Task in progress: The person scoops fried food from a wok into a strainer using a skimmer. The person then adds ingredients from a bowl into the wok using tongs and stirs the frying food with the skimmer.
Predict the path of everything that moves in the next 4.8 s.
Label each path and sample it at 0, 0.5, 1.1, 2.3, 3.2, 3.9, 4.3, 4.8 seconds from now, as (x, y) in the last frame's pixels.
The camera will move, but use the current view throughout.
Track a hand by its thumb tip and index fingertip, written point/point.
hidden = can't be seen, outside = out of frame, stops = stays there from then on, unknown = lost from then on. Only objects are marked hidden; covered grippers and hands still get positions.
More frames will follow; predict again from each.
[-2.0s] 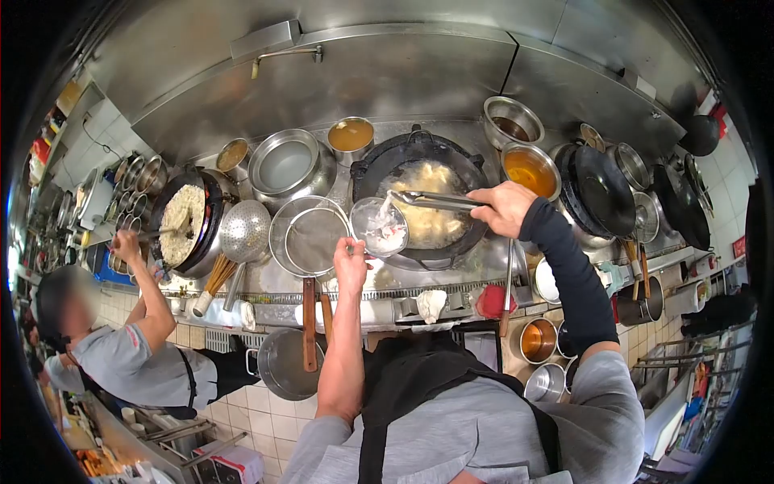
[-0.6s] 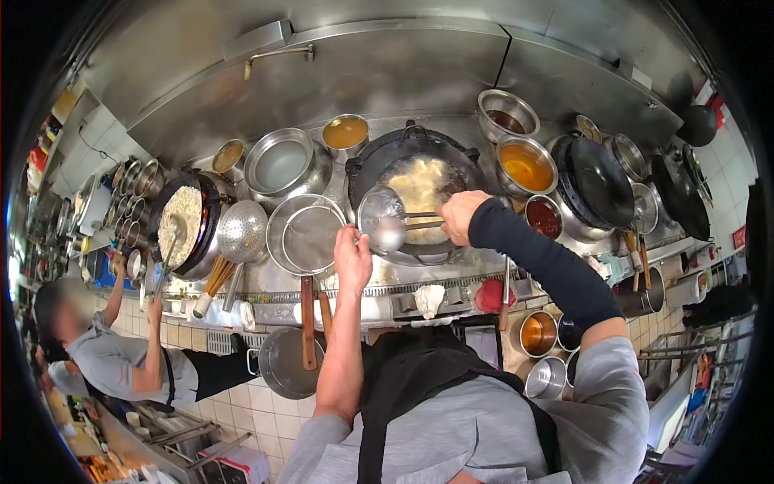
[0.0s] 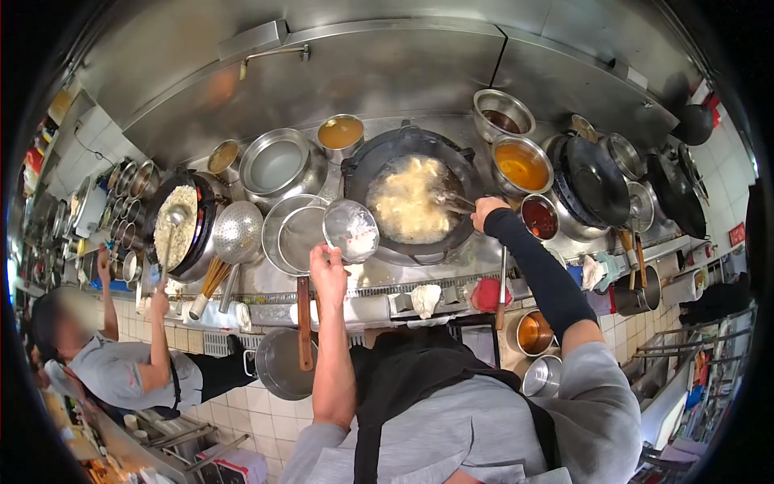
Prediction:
small steel bowl: (351, 231) (371, 219) (366, 227) (384, 203) (357, 210) (349, 275) (458, 303) (510, 478)
metal tongs: (458, 203) (413, 236) (464, 197) (419, 214) (459, 198) (476, 283) (469, 291) (469, 291)
left hand: (337, 250)/(334, 253) (353, 243)/(350, 245) (350, 246)/(347, 248) (362, 217)/(358, 219) (340, 232)/(337, 234) (327, 302)/(326, 304) (431, 312)/(428, 311) (520, 471)/(520, 468)
right hand: (475, 214)/(483, 211) (448, 244)/(449, 234) (496, 209)/(495, 195) (454, 227)/(454, 212) (477, 219)/(485, 214) (493, 290)/(509, 287) (489, 347)/(496, 338) (454, 475)/(459, 471)

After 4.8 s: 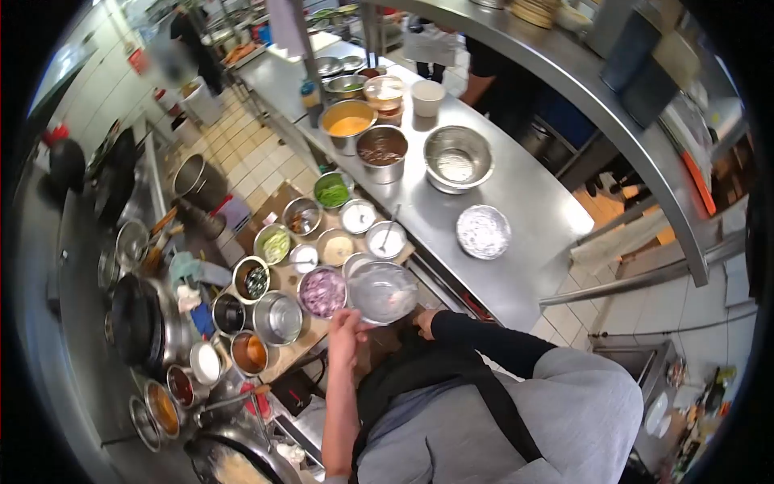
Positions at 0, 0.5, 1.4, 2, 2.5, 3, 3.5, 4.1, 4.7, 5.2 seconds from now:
small steel bowl: (382, 292) (490, 257) (544, 218) hidden hidden hidden hidden hidden hidden hidden
wooden-handled mesh skimmer: outside outside outside outside outside outside outside outside (214, 459) (238, 483)
white wiping cloth: hidden hidden hidden (310, 420) (318, 420) (318, 431) (313, 440) hidden hidden hidden
battered fried food pieces: (232, 467) (232, 467) (232, 467) (232, 467) (232, 467) (232, 467) (232, 467) (232, 467) (232, 467) outside
left hand: (355, 313)/(354, 314) (473, 256)/(471, 258) (325, 381)/(330, 382) (311, 429)/(315, 430) (315, 434)/(321, 436) (323, 434)/(327, 434) (363, 438)/(363, 438) outside (423, 481)/(424, 475) (457, 423)/(464, 426)
right hand: (420, 335)/(416, 326) (459, 329)/(456, 319) (428, 328)/(424, 321) (347, 380)/(339, 372) (310, 409)/(309, 406) (318, 434)/(322, 421) (338, 452)/(327, 449) outside (228, 448)/(220, 442) (229, 457)/(224, 455)

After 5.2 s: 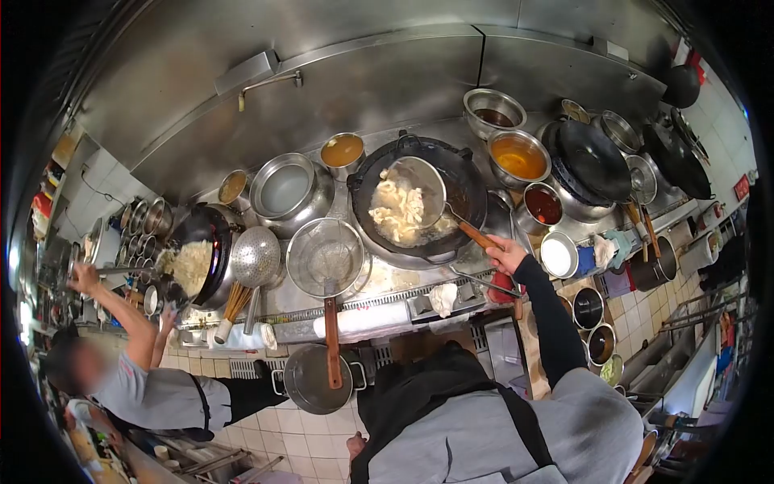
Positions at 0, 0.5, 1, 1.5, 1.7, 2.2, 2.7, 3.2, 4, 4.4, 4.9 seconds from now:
wooden-handled mesh skimmer: (414, 192) (398, 191) (408, 199) (417, 193) (424, 193) (418, 189) (411, 161) (409, 182) (418, 180) (411, 181) (446, 183)
battered fried food pieces: (398, 209) (395, 219) (400, 218) (413, 214) (413, 210) (420, 210) stops
left hand: (369, 435)/(362, 437) (341, 407)/(342, 409) (342, 414)/(342, 417) (347, 418)/(349, 425) (348, 415)/(352, 422) (352, 407)/(351, 409) (359, 405)/(359, 408) (363, 413)/(358, 417) (347, 398)/(346, 400) (364, 417)/(365, 422) (358, 406)/(358, 413)
right hand: (487, 249)/(484, 235) (471, 288)/(472, 260) (469, 294)/(472, 268) (474, 287)/(478, 263) (478, 283)/(483, 261) (482, 277)/(485, 253) (471, 259)/(474, 237) (473, 257)/(475, 233) (483, 251)/(484, 231) (478, 257)/(479, 234) (505, 265)/(508, 243)

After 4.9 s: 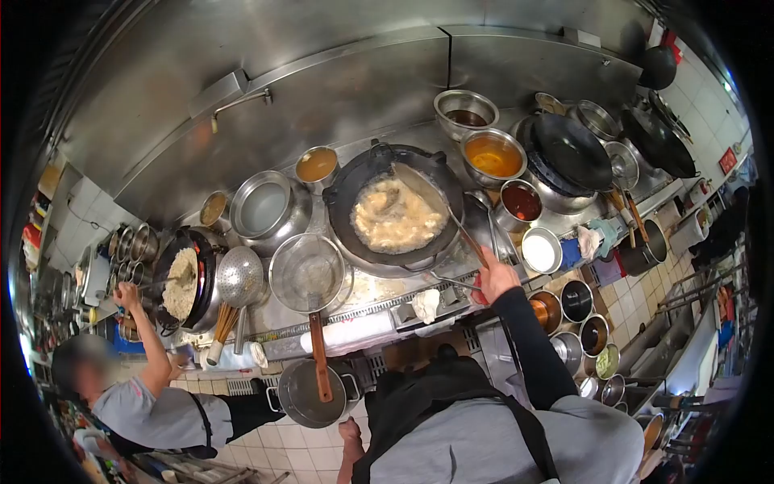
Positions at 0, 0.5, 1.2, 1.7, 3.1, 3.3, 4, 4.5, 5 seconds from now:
wooden-handled mesh skimmer: (420, 189) (436, 188) (388, 207) (382, 215) (399, 205) (393, 187) (403, 170) (434, 169) (392, 206)
battered fried food pieces: (397, 217) (397, 217) (377, 227) (378, 230) (395, 216) (393, 218) (395, 215) (395, 215) (378, 226)
right hand: (482, 268)/(484, 245) (487, 260)/(490, 243) (466, 283)/(465, 265) (465, 291)/(465, 266) (472, 278)/(470, 255) (468, 276)/(468, 253) (474, 262)/(475, 238) (491, 243)/(494, 224) (470, 258)/(465, 248)

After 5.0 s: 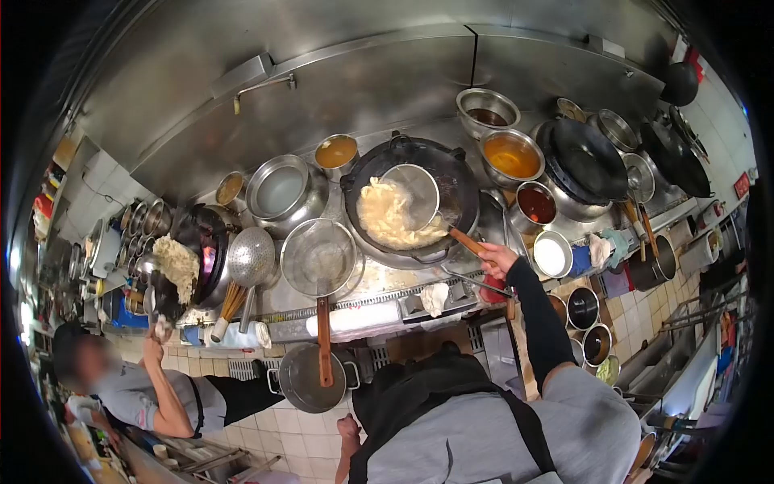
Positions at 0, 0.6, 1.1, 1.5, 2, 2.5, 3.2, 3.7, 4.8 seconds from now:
wooden-handled mesh skimmer: (409, 197) (446, 175) (428, 200) (398, 197) (383, 197) (396, 202) (437, 169) (420, 155) (300, 175)
battered fried food pieces: (393, 215) (408, 218) (400, 217) (390, 221) (393, 225) (398, 217) (411, 208) stops
left hand: (353, 413)/(352, 417) (354, 411)/(352, 415) (359, 417)/(353, 417) (360, 423)/(353, 420) (349, 409)/(349, 413) (353, 412)/(351, 415) (354, 413)/(352, 417) (353, 418)/(353, 422) (361, 437)/(355, 439)
right hand: (482, 254)/(477, 244) (506, 265)/(511, 244) (476, 269)/(474, 260) (475, 275)/(473, 256) (471, 288)/(470, 262) (476, 288)/(475, 262) (501, 265)/(504, 240) (491, 212)/(488, 192) (384, 235)/(379, 214)

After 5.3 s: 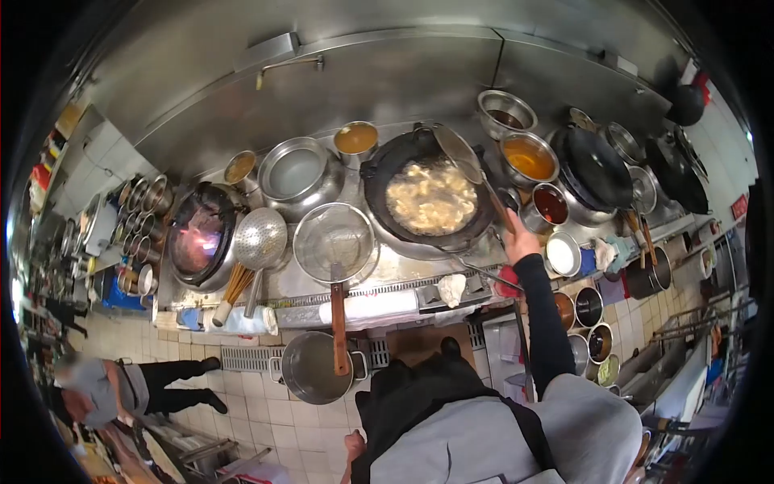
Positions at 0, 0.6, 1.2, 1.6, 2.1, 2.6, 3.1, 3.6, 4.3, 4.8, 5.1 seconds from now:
wooden-handled mesh skimmer: (457, 154) (444, 193) (448, 165) (486, 158) (455, 157) (321, 165) (483, 164) (440, 190) (424, 175) (416, 197) (391, 179)
battered fried food pieces: (429, 200) (420, 201) (431, 204) (434, 200) (434, 200) (434, 200) (434, 200) (423, 195) (431, 204) (423, 207) (441, 210)
left hand: (365, 433)/(356, 435) (345, 396)/(343, 400) (363, 416)/(357, 415) (354, 402)/(355, 405) (361, 415)/(360, 420) (358, 429)/(355, 432) (349, 419)/(349, 421) (346, 399)/(345, 401) (354, 414)/(355, 419) (342, 424)/(344, 431) (339, 427)/(340, 434)
right hand: (506, 234)/(508, 209) (497, 263)/(494, 249) (514, 259)/(516, 234) (522, 244)/(529, 225) (500, 260)/(501, 243) (390, 229)/(388, 205) (519, 250)/(525, 229) (497, 255)/(493, 243) (500, 274)/(500, 248) (476, 290)/(479, 263) (432, 299)/(441, 278)

